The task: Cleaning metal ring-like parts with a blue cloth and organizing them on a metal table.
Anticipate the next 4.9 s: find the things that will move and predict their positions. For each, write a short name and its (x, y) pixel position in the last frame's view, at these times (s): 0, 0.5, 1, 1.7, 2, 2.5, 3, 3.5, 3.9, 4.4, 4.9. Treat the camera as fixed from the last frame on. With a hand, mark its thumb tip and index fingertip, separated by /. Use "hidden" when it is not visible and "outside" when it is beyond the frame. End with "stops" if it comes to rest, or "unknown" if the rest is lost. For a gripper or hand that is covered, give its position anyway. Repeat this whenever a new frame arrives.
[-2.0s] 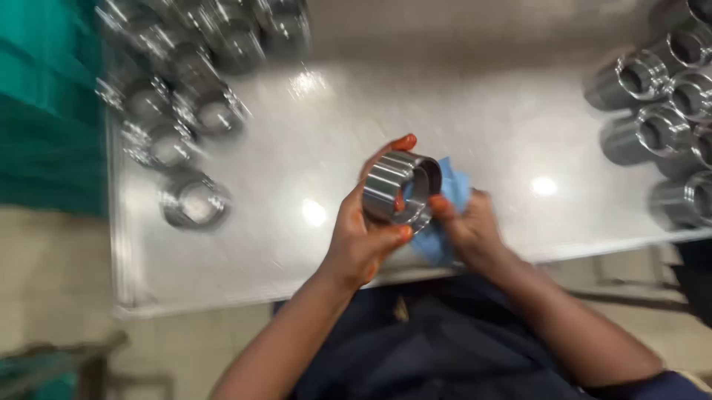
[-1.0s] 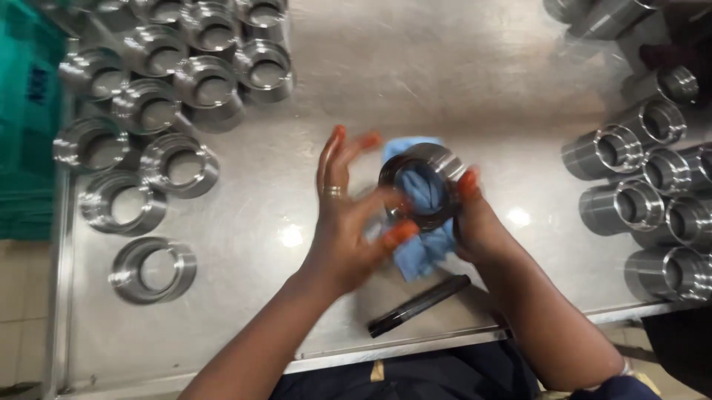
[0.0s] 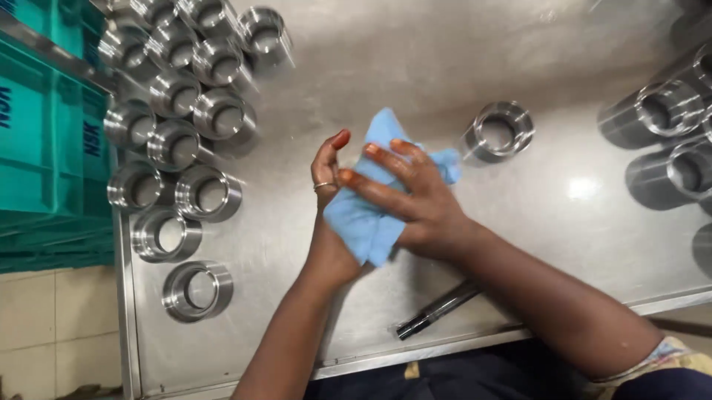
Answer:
blue cloth: (376, 194) (417, 196) (420, 140) (383, 205) (410, 175) (420, 211) (437, 168) (383, 198) (426, 163) (427, 215) (408, 231)
steel ring: (327, 157) (390, 210) (407, 192) (350, 180) (356, 197) (407, 182) (394, 183) (454, 140) stops
steel ring: (207, 192) (207, 192) (207, 192) (207, 192) (207, 192) (207, 192) (207, 192) (312, 200) (421, 209) (397, 242) (363, 194)
left hand: (396, 228)/(394, 175) (416, 232)/(414, 193) (412, 236)/(411, 208) (313, 183)/(367, 173) (338, 223)/(368, 166) (418, 225)/(406, 203) (315, 169)/(290, 156) (406, 213)/(373, 165) (445, 256)/(434, 200) (430, 260)/(431, 194) (290, 191)/(369, 157)
right hand: (369, 221)/(358, 205) (383, 176)/(382, 148) (390, 177)/(389, 144) (351, 225)/(346, 205) (381, 240)/(374, 175) (451, 187)/(408, 157) (420, 197)/(435, 175) (378, 223)/(365, 201) (404, 203)/(403, 180) (395, 203)/(405, 187) (382, 256)/(368, 237)

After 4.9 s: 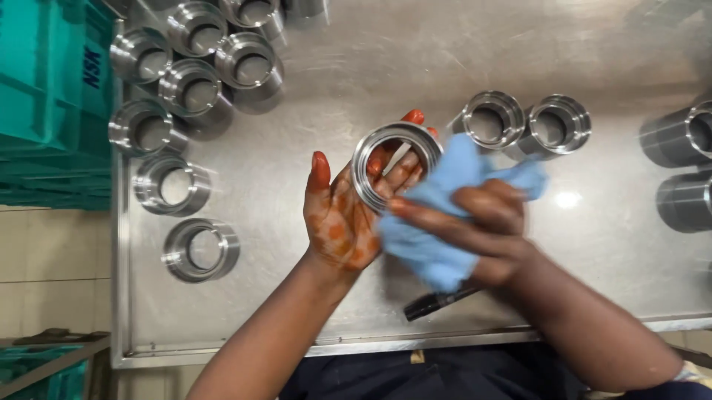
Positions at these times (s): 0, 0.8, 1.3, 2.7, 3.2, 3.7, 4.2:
blue cloth: (443, 217) (471, 142) (466, 136) (447, 154) (479, 156) (459, 151) (456, 166)
steel ring: (396, 167) (429, 171) (430, 167) (577, 149) stops
steel ring: (248, 64) (248, 64) (248, 64) (442, 213) (405, 193) (422, 189) (432, 184)
left hand: (309, 152)/(400, 123) (403, 176)/(427, 163) (346, 128)/(311, 72) (429, 245)/(431, 227) (405, 212)/(402, 142) (417, 230)/(422, 166) (421, 201)/(427, 201)
right hand: (405, 241)/(396, 217) (459, 205)/(447, 139) (446, 164)/(469, 147) (421, 183)/(424, 155) (433, 170)/(436, 145) (401, 228)/(427, 142) (490, 170)/(428, 150)

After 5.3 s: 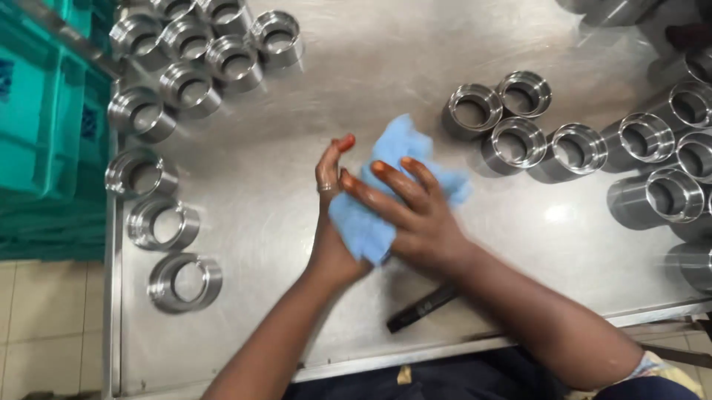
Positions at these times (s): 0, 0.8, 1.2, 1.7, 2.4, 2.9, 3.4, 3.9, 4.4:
blue cloth: (384, 189) (413, 175) (422, 171) (429, 171) (442, 135) (425, 184) (416, 181) (419, 203) (438, 227)
steel ring: hidden (375, 194) (375, 190) (404, 173) (450, 110) (447, 120) stops
steel ring: (141, 176) (141, 176) (141, 176) (141, 176) (163, 160) (295, 168) (407, 221) (387, 199) (374, 198)
left hand: (386, 205)/(375, 169) (351, 190)/(382, 157) (361, 220)/(384, 172) (392, 195)/(402, 182) (254, 168)/(206, 158) (330, 181)/(299, 163) (409, 251)/(420, 196) (407, 241)/(402, 171) (304, 189)/(385, 156)
right hand: (374, 223)/(373, 217) (386, 191)/(383, 162) (383, 243)/(390, 151) (427, 203)/(404, 171) (436, 165)/(437, 130) (450, 178)/(416, 117) (385, 211)/(390, 179) (392, 191)/(388, 182) (382, 251)/(384, 215)

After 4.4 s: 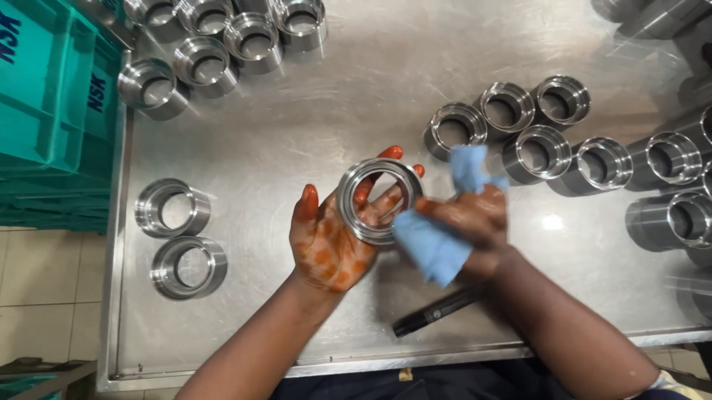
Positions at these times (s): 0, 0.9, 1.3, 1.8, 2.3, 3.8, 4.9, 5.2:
blue cloth: (438, 233) (430, 167) (396, 173) (451, 120) (470, 161) (448, 181) (438, 241) (452, 221)
steel ring: (380, 200) (381, 195) (380, 171) (445, 94) (502, 91) stops
steel ring: (172, 208) (172, 208) (172, 208) (156, 198) (282, 171) (421, 192) (428, 186) (446, 173)
left hand: (306, 187)/(387, 159) (399, 209)/(399, 200) (320, 165)/(304, 151) (223, 207)/(166, 191) (308, 193)/(288, 173) (429, 232)/(434, 160) (458, 238)/(433, 179) (455, 233)/(451, 211)
right hand: (380, 255)/(385, 218) (407, 204)/(412, 137) (390, 202)/(403, 185) (451, 135)/(461, 123) (483, 166)/(469, 93) (425, 183)/(415, 167) (493, 152)/(403, 164) (511, 145)/(422, 151)

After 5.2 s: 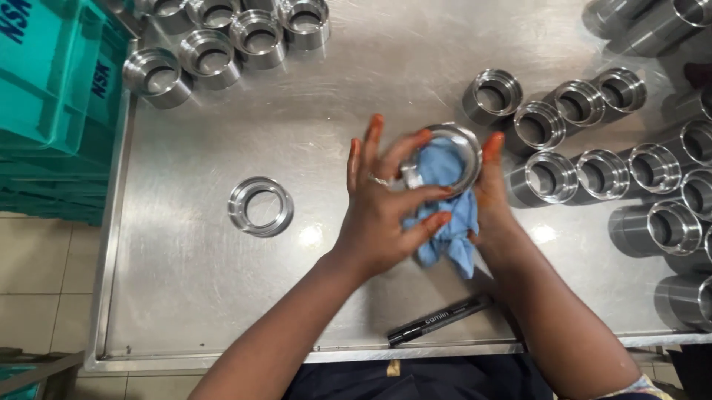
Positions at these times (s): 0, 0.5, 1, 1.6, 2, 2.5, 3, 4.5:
blue cloth: (447, 211) (454, 148) (478, 168) (439, 178) (449, 215) (449, 160) (435, 210) (485, 166)
steel ring: (443, 162) (426, 161) (458, 153) (493, 144) stops
steel ring: (260, 207) (260, 207) (345, 157) (418, 208) (418, 237) (419, 188) (383, 173) hidden
left hand: (449, 221)/(446, 198) (396, 177)/(389, 161) (409, 212)/(386, 157) (423, 229)/(430, 193) (436, 245)/(444, 210) (435, 228)/(436, 170) (328, 149)/(389, 138) (477, 150)/(496, 80)
right hand: (506, 138)/(421, 143) (445, 163)/(447, 141) (462, 150)/(460, 122) (403, 184)/(413, 157) (412, 201)/(422, 197) (422, 175)/(427, 151) (402, 218)/(411, 183) (444, 170)/(475, 145)

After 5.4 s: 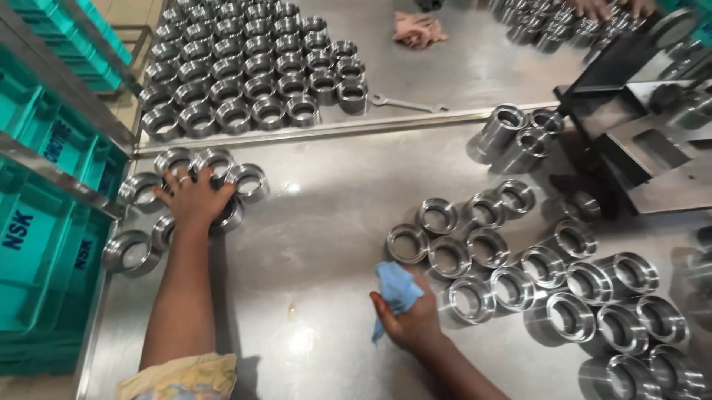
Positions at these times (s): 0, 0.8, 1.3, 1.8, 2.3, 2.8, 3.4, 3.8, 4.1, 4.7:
blue cloth: (395, 289) (374, 294) (373, 293) (371, 294) (371, 294) (368, 295) stops
left hand: (232, 188)/(210, 171) (233, 201)/(216, 184) stops
right hand: (375, 295)/(384, 275) (360, 299)/(371, 292) (358, 299)/(372, 297) (358, 301)/(372, 301) (357, 303)/(372, 305) (356, 304)/(371, 305) (356, 307)/(368, 304) stops

